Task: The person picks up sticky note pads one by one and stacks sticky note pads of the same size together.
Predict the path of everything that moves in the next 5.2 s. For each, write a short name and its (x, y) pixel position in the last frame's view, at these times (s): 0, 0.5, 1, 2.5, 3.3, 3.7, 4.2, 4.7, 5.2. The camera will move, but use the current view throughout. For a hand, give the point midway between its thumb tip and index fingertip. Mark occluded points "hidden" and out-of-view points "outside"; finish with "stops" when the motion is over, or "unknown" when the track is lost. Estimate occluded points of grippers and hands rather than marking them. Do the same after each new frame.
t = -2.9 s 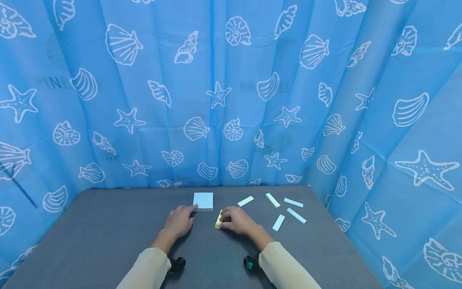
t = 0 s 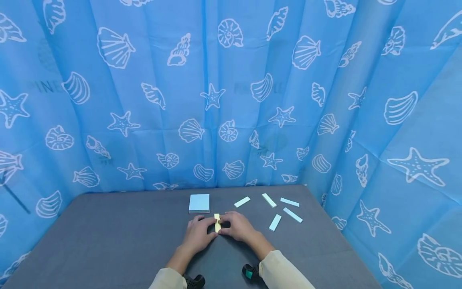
narrow pale green sticky note pad: (242, 201) (242, 201) (242, 201) (241, 203) (241, 206) (242, 205) (239, 205) (227, 208) (221, 216)
right hand: (223, 227) (223, 228) (232, 213) (244, 206) (246, 205) (247, 203) (246, 201) (236, 202) (230, 211)

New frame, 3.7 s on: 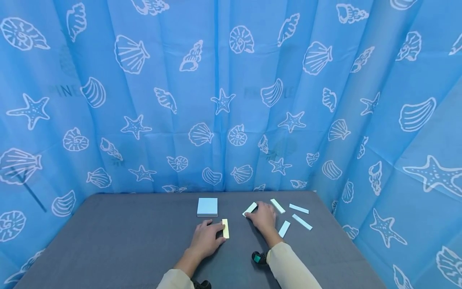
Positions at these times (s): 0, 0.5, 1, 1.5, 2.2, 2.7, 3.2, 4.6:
narrow pale green sticky note pad: (250, 210) (247, 210) (236, 212) (230, 220) (225, 226) stops
right hand: (255, 208) (255, 206) (244, 207) (238, 215) (231, 221) (230, 222) (231, 221) (274, 225)

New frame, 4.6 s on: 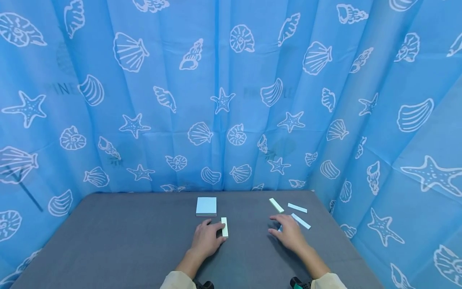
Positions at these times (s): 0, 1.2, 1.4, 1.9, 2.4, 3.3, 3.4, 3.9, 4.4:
narrow light blue sticky note pad: (281, 230) (282, 229) (282, 228) (281, 228) (282, 229) (278, 226) (276, 225) (261, 222) (240, 224)
right hand: (273, 224) (286, 233) (286, 233) (286, 232) (288, 228) (282, 222) (280, 221) (266, 217) (246, 218)

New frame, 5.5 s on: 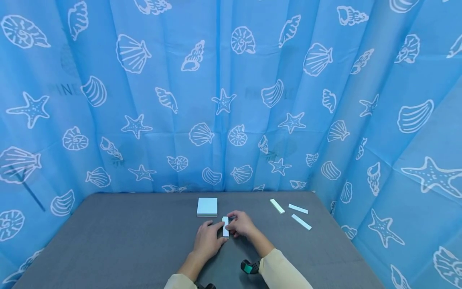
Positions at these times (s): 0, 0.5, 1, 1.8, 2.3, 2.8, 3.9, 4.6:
narrow pale green sticky note pad: (277, 206) (277, 206) (277, 206) (277, 206) (277, 206) (277, 206) (274, 208) (260, 219)
right hand: (231, 222) (231, 223) (234, 225) (234, 227) (244, 224) (265, 213) (277, 215) (262, 227)

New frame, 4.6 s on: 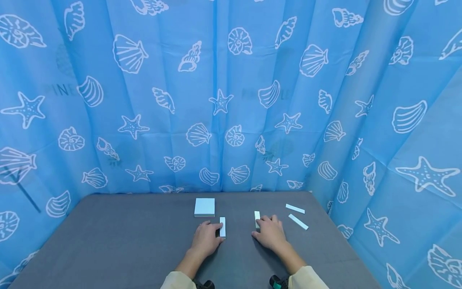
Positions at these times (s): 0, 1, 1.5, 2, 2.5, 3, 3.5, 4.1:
narrow pale green sticky note pad: (257, 219) (254, 221) (253, 221) (253, 221) (253, 221) (253, 221) (253, 221) (245, 219)
right hand: (259, 227) (256, 224) (256, 225) (256, 224) (256, 220) (258, 218) (257, 217) (251, 213)

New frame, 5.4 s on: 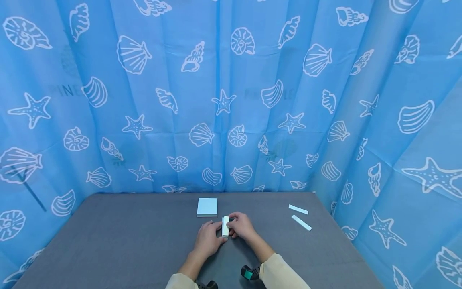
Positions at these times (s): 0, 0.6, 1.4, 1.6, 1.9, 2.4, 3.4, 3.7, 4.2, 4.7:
narrow light blue sticky note pad: (302, 222) (302, 222) (302, 222) (302, 222) (302, 222) (298, 221) (288, 222) (277, 223) (273, 224) (273, 224)
right hand: (232, 221) (230, 221) (251, 220) (262, 222) (280, 222) (297, 222) (291, 225) (282, 225) (276, 224) (275, 226)

